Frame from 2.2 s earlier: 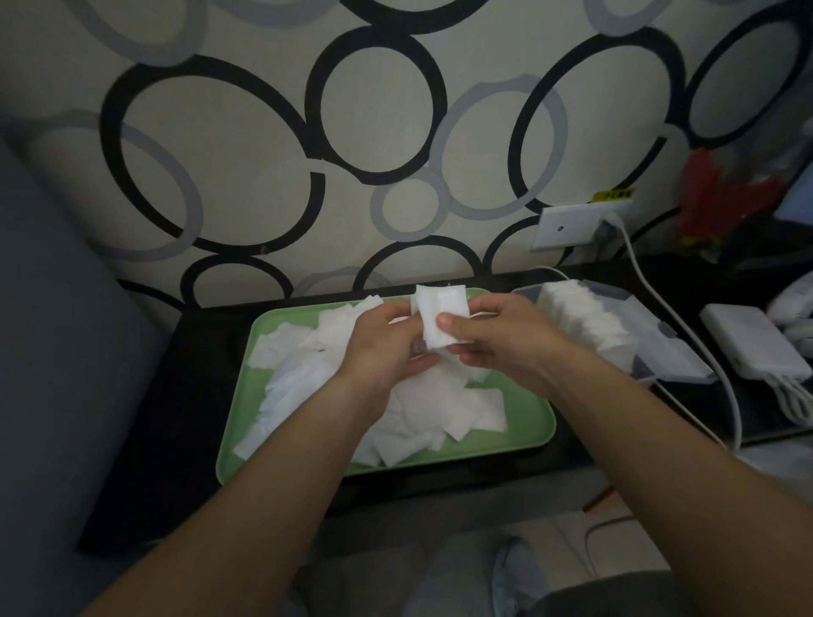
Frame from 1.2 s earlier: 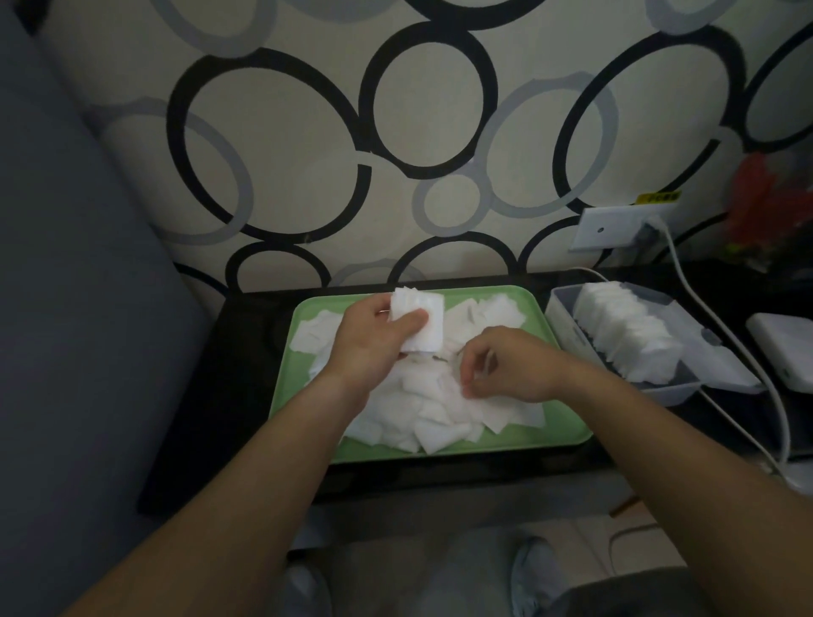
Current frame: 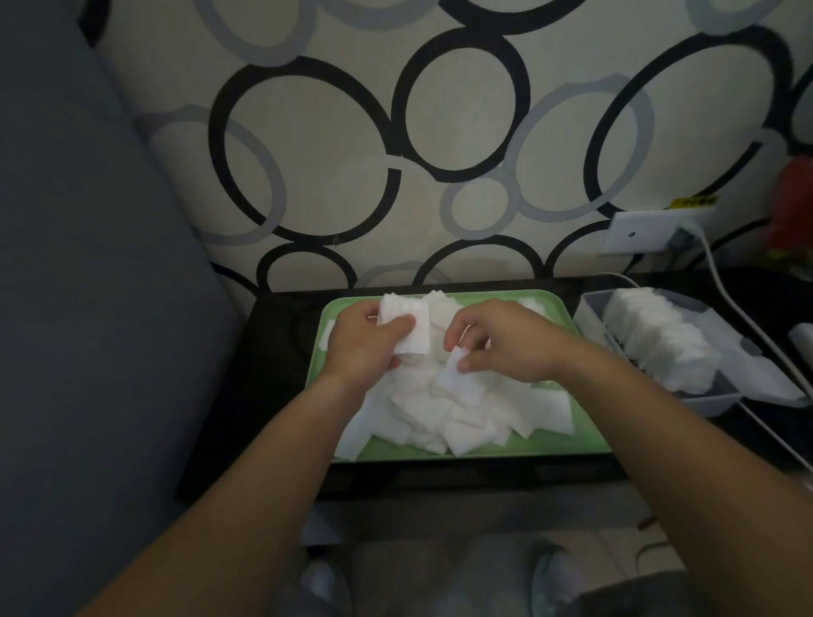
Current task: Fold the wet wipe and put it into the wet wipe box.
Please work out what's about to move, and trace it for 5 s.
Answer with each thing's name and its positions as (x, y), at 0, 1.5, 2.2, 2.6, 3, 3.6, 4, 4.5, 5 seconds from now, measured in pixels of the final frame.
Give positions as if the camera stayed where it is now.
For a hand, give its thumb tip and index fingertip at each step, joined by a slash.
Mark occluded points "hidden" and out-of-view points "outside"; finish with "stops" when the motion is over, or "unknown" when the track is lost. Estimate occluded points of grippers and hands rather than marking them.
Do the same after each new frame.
stack of white wipes: (405, 323) (414, 325) (437, 311) (428, 311) (408, 315) (420, 320) (457, 315) (535, 318) (705, 319)
white square wipe: (460, 373) (474, 308) (448, 310) hidden hidden hidden hidden hidden hidden
left hand: (408, 311)/(399, 303) (416, 314)/(408, 308) (433, 304)/(436, 293) (434, 302)/(424, 289) (410, 307)/(403, 299) (433, 312)/(425, 304) (462, 308)/(463, 301) (536, 320)/(534, 301) (647, 331)/(646, 318)
right hand: (457, 370)/(450, 352) (476, 304)/(471, 299) (446, 309)/(446, 305) (447, 306)/(463, 331) (465, 387)/(447, 361) (470, 312)/(456, 312) (475, 311)/(476, 309) (543, 320)/(535, 260) (714, 322)/(699, 306)

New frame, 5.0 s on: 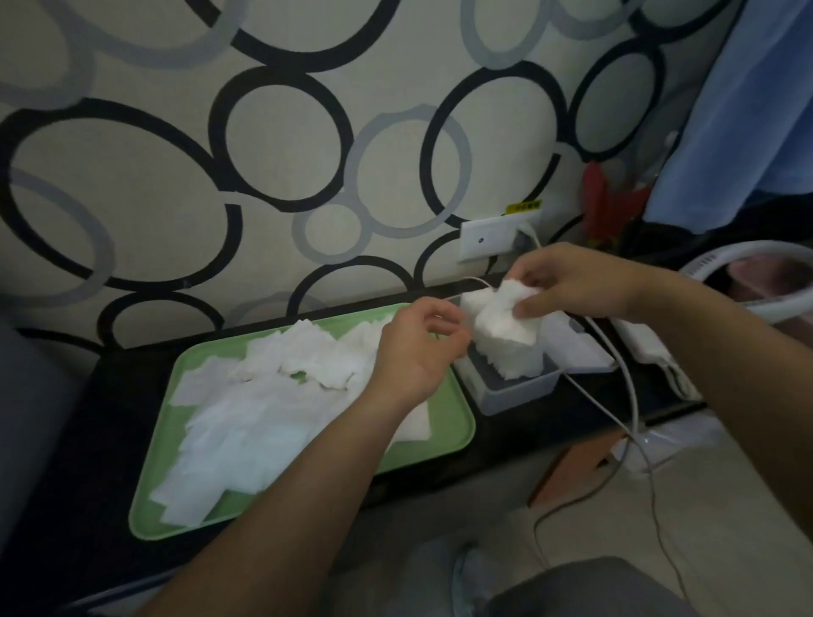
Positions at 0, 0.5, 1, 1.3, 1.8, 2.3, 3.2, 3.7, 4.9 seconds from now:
stack of white wipes: (508, 314) (537, 335) (522, 363) (533, 362) (541, 366) (541, 366) hidden hidden hidden
stack of white wipes: hidden hidden hidden hidden hidden (369, 338) (342, 342) (337, 330) (321, 327)
left hand: (466, 332)/(463, 321) (494, 348)/(511, 353) (496, 356)/(511, 350) (481, 356)/(503, 350) (316, 347)/(330, 341) (318, 330)/(331, 328) (327, 320)/(325, 311) (303, 312)/(304, 311) (314, 326)/(314, 313)
right hand: (513, 315)/(503, 303) (553, 344)/(545, 323) (530, 368)/(510, 353) (541, 334)/(518, 343) (391, 325)/(378, 321) (371, 357)/(382, 322) (351, 318)/(342, 307) (345, 347)/(339, 319) (374, 285)/(364, 285)

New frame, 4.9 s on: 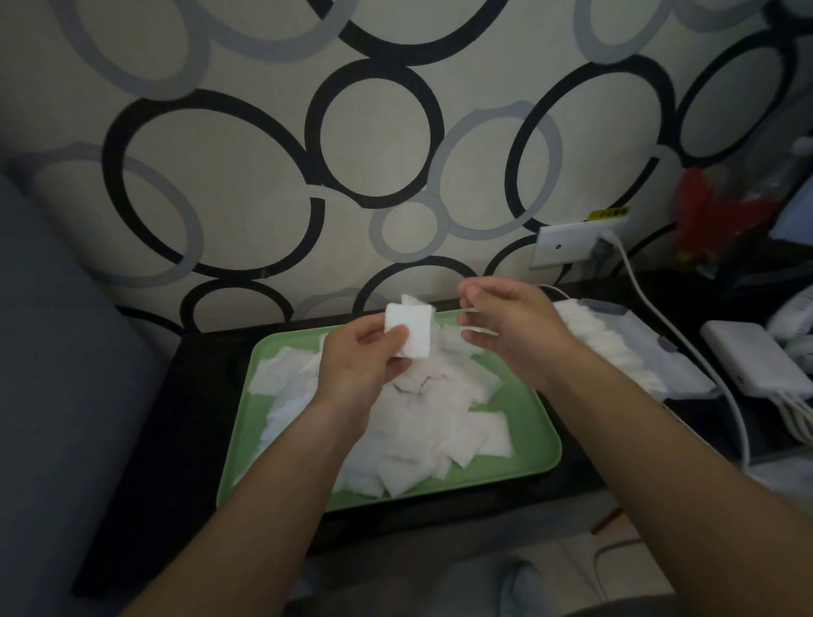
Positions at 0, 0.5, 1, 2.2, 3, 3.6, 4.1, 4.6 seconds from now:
stack of white wipes: (409, 329) (409, 325) (429, 329) (408, 310) (409, 329) (440, 331) (391, 316) (379, 315)
white square wipe: hidden hidden hidden (449, 338) (457, 305) (445, 329) hidden hidden
left hand: (402, 328)/(401, 314) (400, 324)/(399, 315) (423, 333)/(429, 314) (404, 305)/(401, 303) (408, 323)/(404, 313) (420, 316)/(441, 315) (392, 316)/(387, 306) (380, 317)/(378, 302)
right hand: (468, 290)/(456, 289) (466, 289)/(459, 290) (443, 308)/(437, 306) (460, 350)/(448, 313) (454, 307)/(453, 300) (440, 332)/(452, 322) (471, 308)/(465, 320) (427, 342)/(437, 336)

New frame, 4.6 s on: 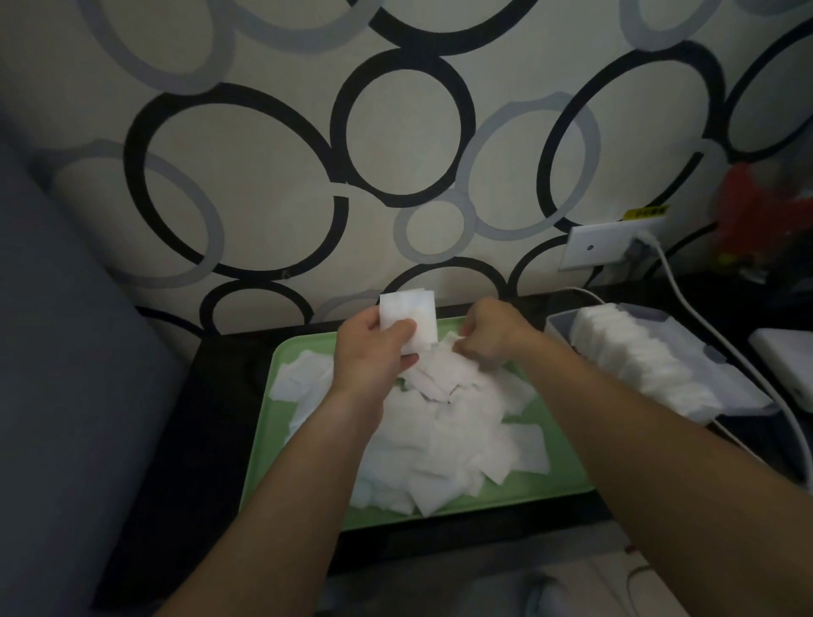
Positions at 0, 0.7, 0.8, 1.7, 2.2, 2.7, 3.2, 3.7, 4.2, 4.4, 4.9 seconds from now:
stack of white wipes: (408, 319) (440, 334) (448, 338) (439, 325) (423, 326) (450, 333) (472, 338) (588, 306) (584, 322) (571, 325) (567, 331)
white square wipe: hidden hidden hidden (480, 353) (480, 324) (465, 330) hidden hidden hidden hidden hidden
left hand: (408, 322)/(407, 306) (443, 330)/(449, 319) (448, 330)/(458, 321) (437, 324)/(430, 312) (421, 327)/(420, 314) (453, 330)/(444, 318) (453, 315)/(470, 317) (540, 347)/(534, 335) (602, 371)/(601, 368) (599, 378)/(600, 372) (584, 375)/(594, 364)
right hand: (454, 347)/(463, 341) (467, 348)/(466, 308) (465, 348)/(470, 306) (482, 350)/(495, 330) (484, 321)/(484, 321) (465, 330)/(471, 319) (470, 336)/(482, 311) (592, 303)/(584, 296) (584, 316)/(572, 307) (570, 320)/(556, 315) (569, 309)/(553, 309)

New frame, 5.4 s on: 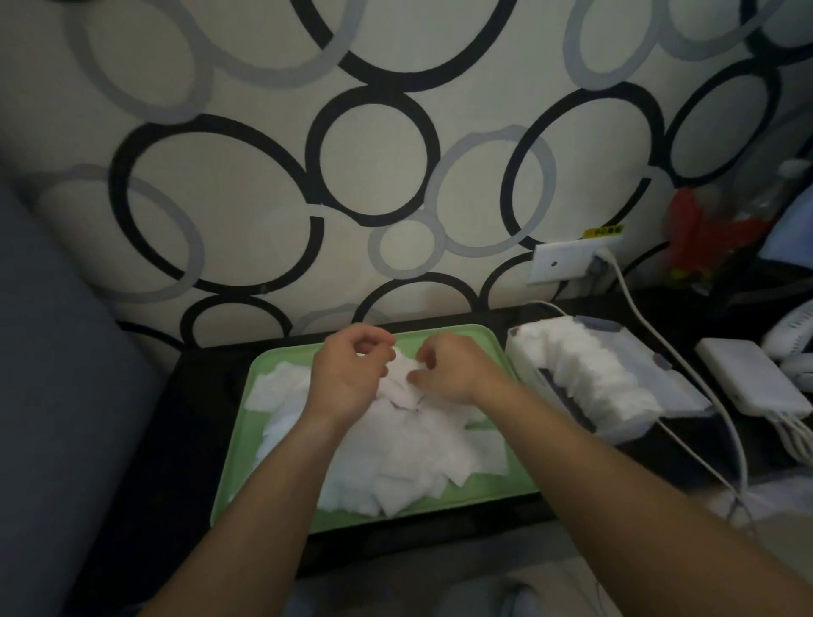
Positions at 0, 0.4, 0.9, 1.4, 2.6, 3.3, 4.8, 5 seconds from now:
stack of white wipes: hidden (410, 376) (415, 366) (390, 347) (383, 336) (389, 352) (337, 354) (339, 354)
left hand: (385, 347)/(393, 340) (350, 353)/(358, 349) (358, 358)/(366, 354) (380, 344)/(378, 332) (370, 364)/(365, 327) (383, 373)/(386, 339) (335, 348)/(334, 338) (336, 348)/(333, 337)
right hand: (410, 375)/(417, 360) (397, 392)/(417, 374) (401, 383)/(409, 349) (391, 344)/(393, 322) (416, 332)/(415, 314) (397, 344)/(398, 323) (403, 379)/(401, 384) (408, 360)/(406, 366)

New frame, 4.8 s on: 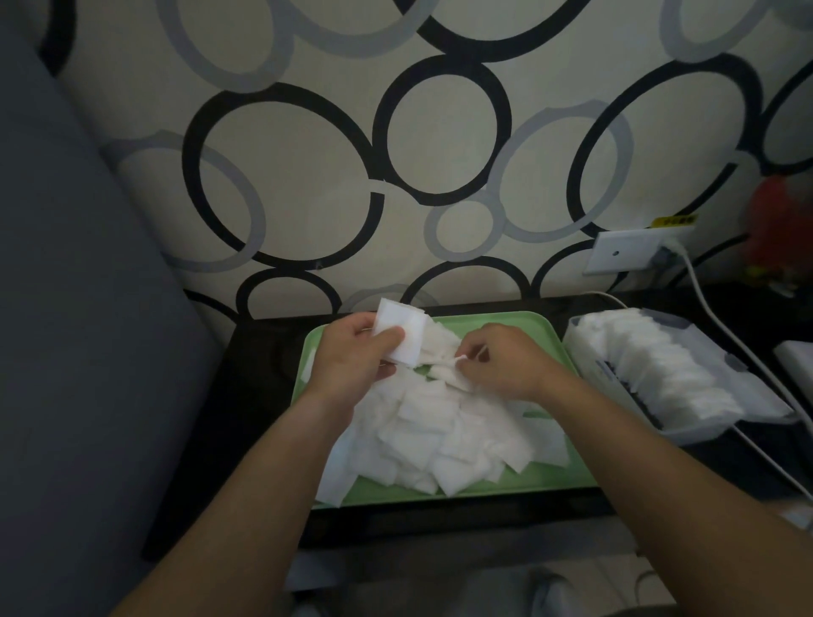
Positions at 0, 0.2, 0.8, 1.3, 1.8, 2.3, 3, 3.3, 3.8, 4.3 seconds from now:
stack of white wipes: (399, 332) (400, 332) (431, 338) (441, 351) (408, 333) (405, 334) (438, 345) (444, 348) (424, 339) (412, 338)
white square wipe: (455, 365) (461, 350) (449, 355) (443, 352) hidden hidden hidden hidden hidden hidden
white square wipe: hidden hidden hidden hidden (452, 371) (462, 356) (451, 344) (452, 343) hidden hidden
left hand: (398, 326)/(395, 316) (399, 325)/(394, 315) (438, 340)/(442, 327) (432, 323)/(448, 333) (407, 330)/(409, 321) (404, 329)/(403, 318) (439, 341)/(450, 327) (437, 341)/(458, 336) (419, 339)/(424, 326) (408, 338)/(411, 324)
right hand: (459, 361)/(457, 367) (467, 343)/(465, 349) (449, 338)/(448, 323) (443, 337)/(455, 322) (448, 386)/(462, 368) (475, 351)/(473, 353) (447, 327)/(450, 303) (445, 330)/(458, 306) (463, 327)/(467, 338) (459, 387)/(461, 370)

